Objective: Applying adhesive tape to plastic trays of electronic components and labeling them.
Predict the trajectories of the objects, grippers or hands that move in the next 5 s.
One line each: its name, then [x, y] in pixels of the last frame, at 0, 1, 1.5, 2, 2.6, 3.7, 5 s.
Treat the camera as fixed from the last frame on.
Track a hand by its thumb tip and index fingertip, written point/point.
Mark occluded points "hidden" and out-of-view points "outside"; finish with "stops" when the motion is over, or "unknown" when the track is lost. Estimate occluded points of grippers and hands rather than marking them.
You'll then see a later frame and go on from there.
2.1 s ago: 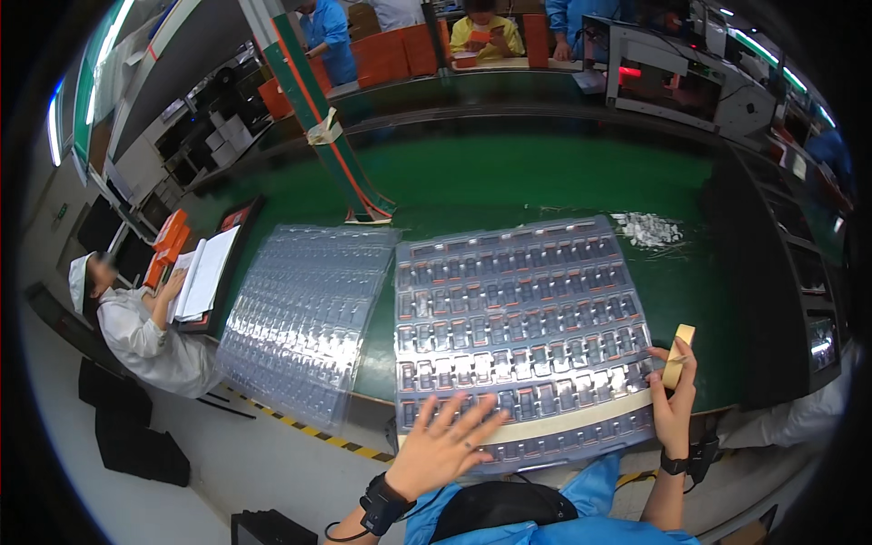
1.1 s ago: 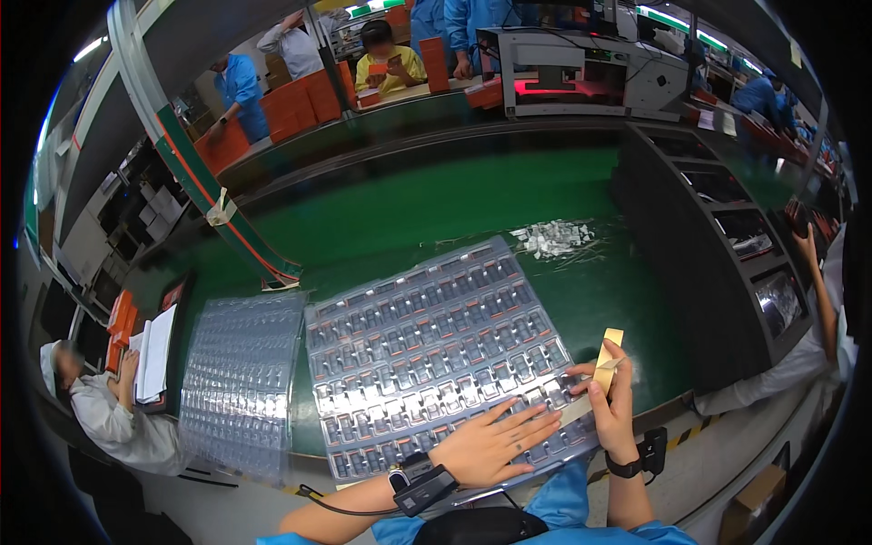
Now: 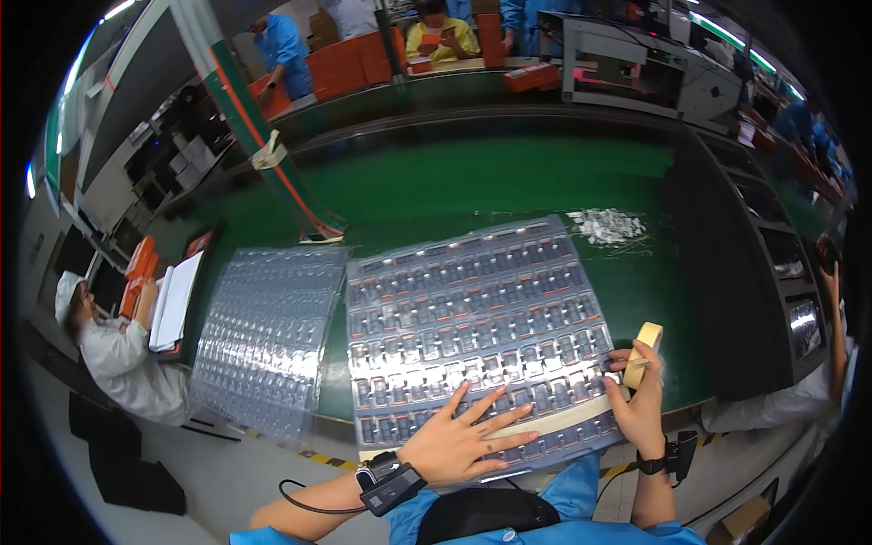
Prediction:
clear plastic tray filled with electronic components: [477, 347] [477, 347] [530, 382] [507, 351] [498, 356] [504, 345] [496, 345]
roll of yellow masking tape: [642, 354] [635, 364] [695, 374] [702, 349] [665, 450] [680, 361] [544, 462]
left hand: [507, 464]/[534, 432] [415, 463]/[418, 442] [473, 499]/[490, 493] [363, 422]/[378, 404] [388, 479]/[377, 430] [419, 354]/[396, 310] [406, 485]/[406, 479]
right hand: [611, 382]/[633, 343] [622, 388]/[630, 346] [693, 361]/[702, 343] [696, 346]/[706, 324] [652, 455]/[665, 437] [673, 363]/[679, 349] [520, 509]/[543, 467]

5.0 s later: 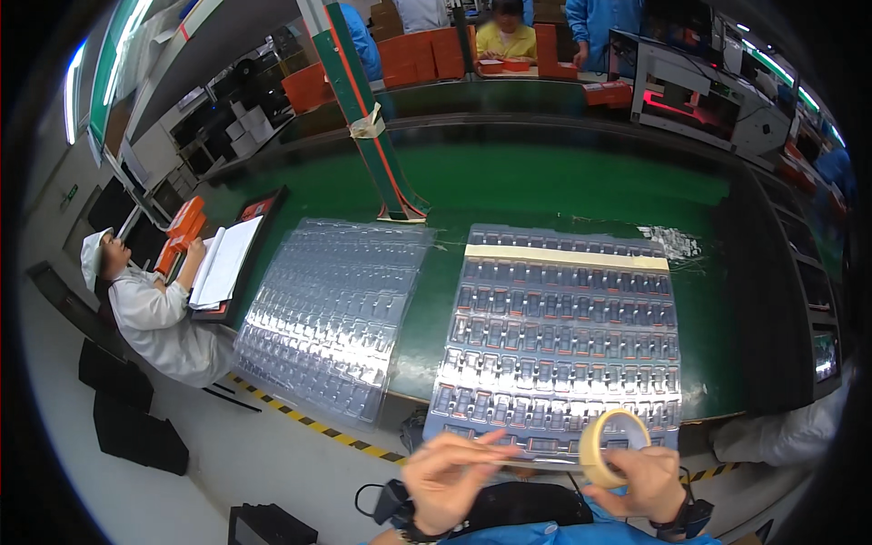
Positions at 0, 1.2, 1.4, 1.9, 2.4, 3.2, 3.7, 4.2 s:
roll of yellow masking tape: [614, 447] [741, 422] [738, 426] [729, 429] [726, 429] [725, 432] [727, 429] [733, 433]
left hand: [495, 461]/[499, 455] [425, 414]/[416, 420] [428, 416]/[420, 422] [427, 416]/[421, 423] [421, 418]/[419, 425] [427, 417]/[425, 416] [435, 407]/[438, 423] [423, 405]/[446, 398]
right hand: [585, 493]/[615, 451] [748, 417]/[758, 419] [743, 422]/[752, 423] [729, 428]/[740, 425] stops

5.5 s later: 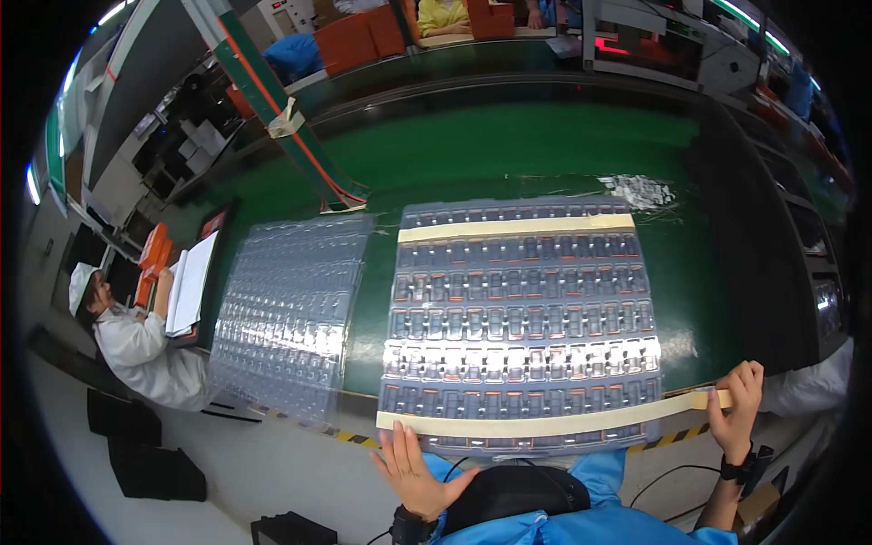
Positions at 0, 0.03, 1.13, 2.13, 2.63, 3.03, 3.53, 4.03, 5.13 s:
left hand: [466, 465]/[404, 440] [464, 463]/[404, 434] [549, 448]/[570, 418] [645, 432]/[663, 400] [644, 441]/[656, 409] [633, 467]/[653, 441] [567, 448]/[566, 431] [547, 436]/[550, 426] [522, 436]/[522, 425]
right hand: [713, 394]/[721, 392] [713, 393]/[722, 391] [712, 387]/[721, 385] [702, 391]/[710, 391] [656, 407]/[653, 410] [619, 410]/[605, 399] [606, 411]/[594, 401] [624, 393]/[619, 384] [638, 403]/[625, 402]

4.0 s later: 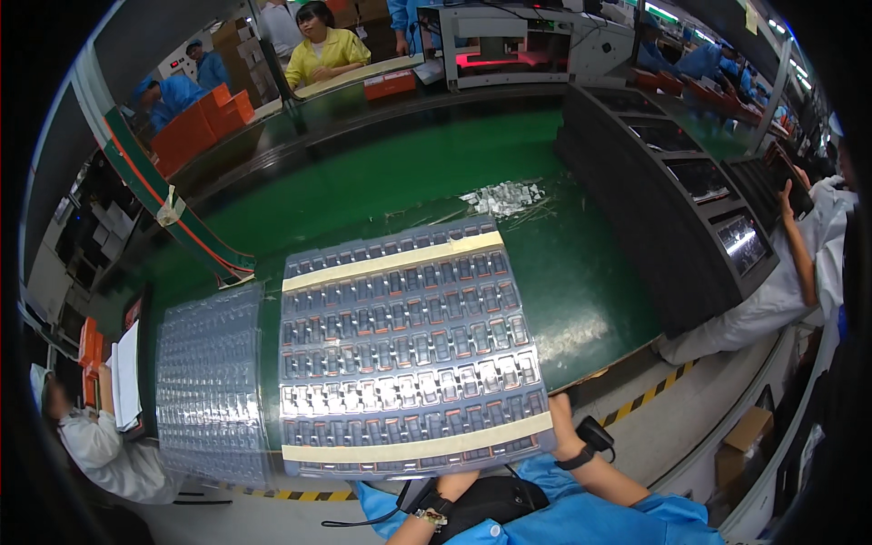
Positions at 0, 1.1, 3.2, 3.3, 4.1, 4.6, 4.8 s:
clear plastic tray filled with electronic components: [409, 347] [402, 352] [426, 347] stops
left hand: [479, 454]/[480, 444] [457, 460]/[455, 449] [285, 467]/[281, 466] [284, 467]/[280, 466] [273, 474]/[268, 472] stops
right hand: [539, 398]/[532, 390] [548, 406]/[536, 408] [598, 363]/[580, 357] [598, 363]/[578, 358] [602, 359]/[585, 354] stops

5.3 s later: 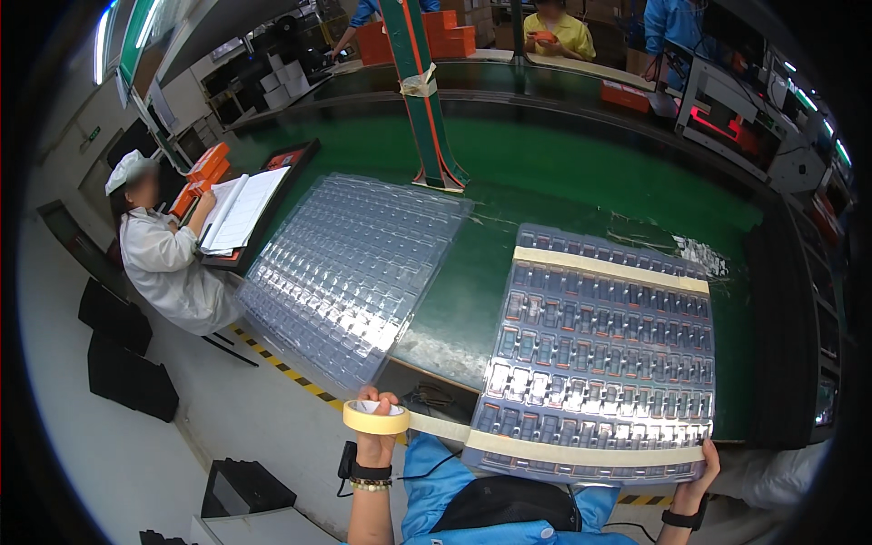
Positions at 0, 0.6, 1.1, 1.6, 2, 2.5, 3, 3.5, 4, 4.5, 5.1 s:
roll of yellow masking tape: [376, 416] [379, 426] [425, 438] [494, 453] [519, 432] [550, 421] [536, 458] hidden hidden hidden hidden
left hand: [383, 401]/[373, 397] [387, 416]/[391, 410] [439, 422]/[430, 418] [489, 427]/[471, 419] [497, 426]/[494, 403] [523, 432]/[511, 409] [514, 472]/[514, 418] [503, 459]/[531, 448] [502, 444]/[530, 449] [500, 453]/[542, 451] [535, 458]/[533, 448]
right hand: [711, 445]/[703, 435] [711, 446]/[702, 437] [710, 443]/[698, 439] [710, 444]/[703, 441] [719, 426]/[713, 423] [596, 479]/[620, 405] [524, 476]/[509, 435] [542, 489]/[540, 470] [586, 483]/[570, 462] [585, 472]/[569, 454] [592, 468]/[574, 443]

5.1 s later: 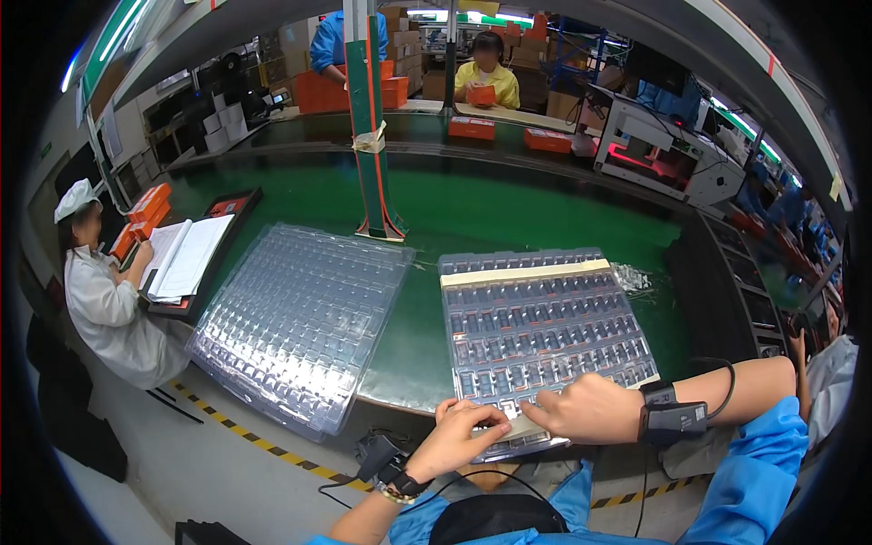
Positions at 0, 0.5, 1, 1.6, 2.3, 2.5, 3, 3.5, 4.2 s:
roll of yellow masking tape: hidden [547, 428] [546, 423] [560, 416] [612, 392] [637, 388] [631, 391] [620, 399] [616, 404]
left hand: [508, 429]/[502, 426] [517, 424]/[512, 418] [516, 427]/[512, 417] [517, 430]/[518, 426] [506, 433]/[517, 425] [503, 431]/[516, 424] [511, 433]/[516, 426] [514, 436]/[523, 424] [509, 466]/[525, 435]
right hand: [558, 422]/[537, 405] [536, 424]/[538, 412] [516, 425]/[516, 408] [527, 419]/[531, 414] [594, 384]/[583, 378] [636, 379]/[624, 340] [663, 368]/[655, 362] [653, 375]/[645, 375] [649, 379]/[641, 384]

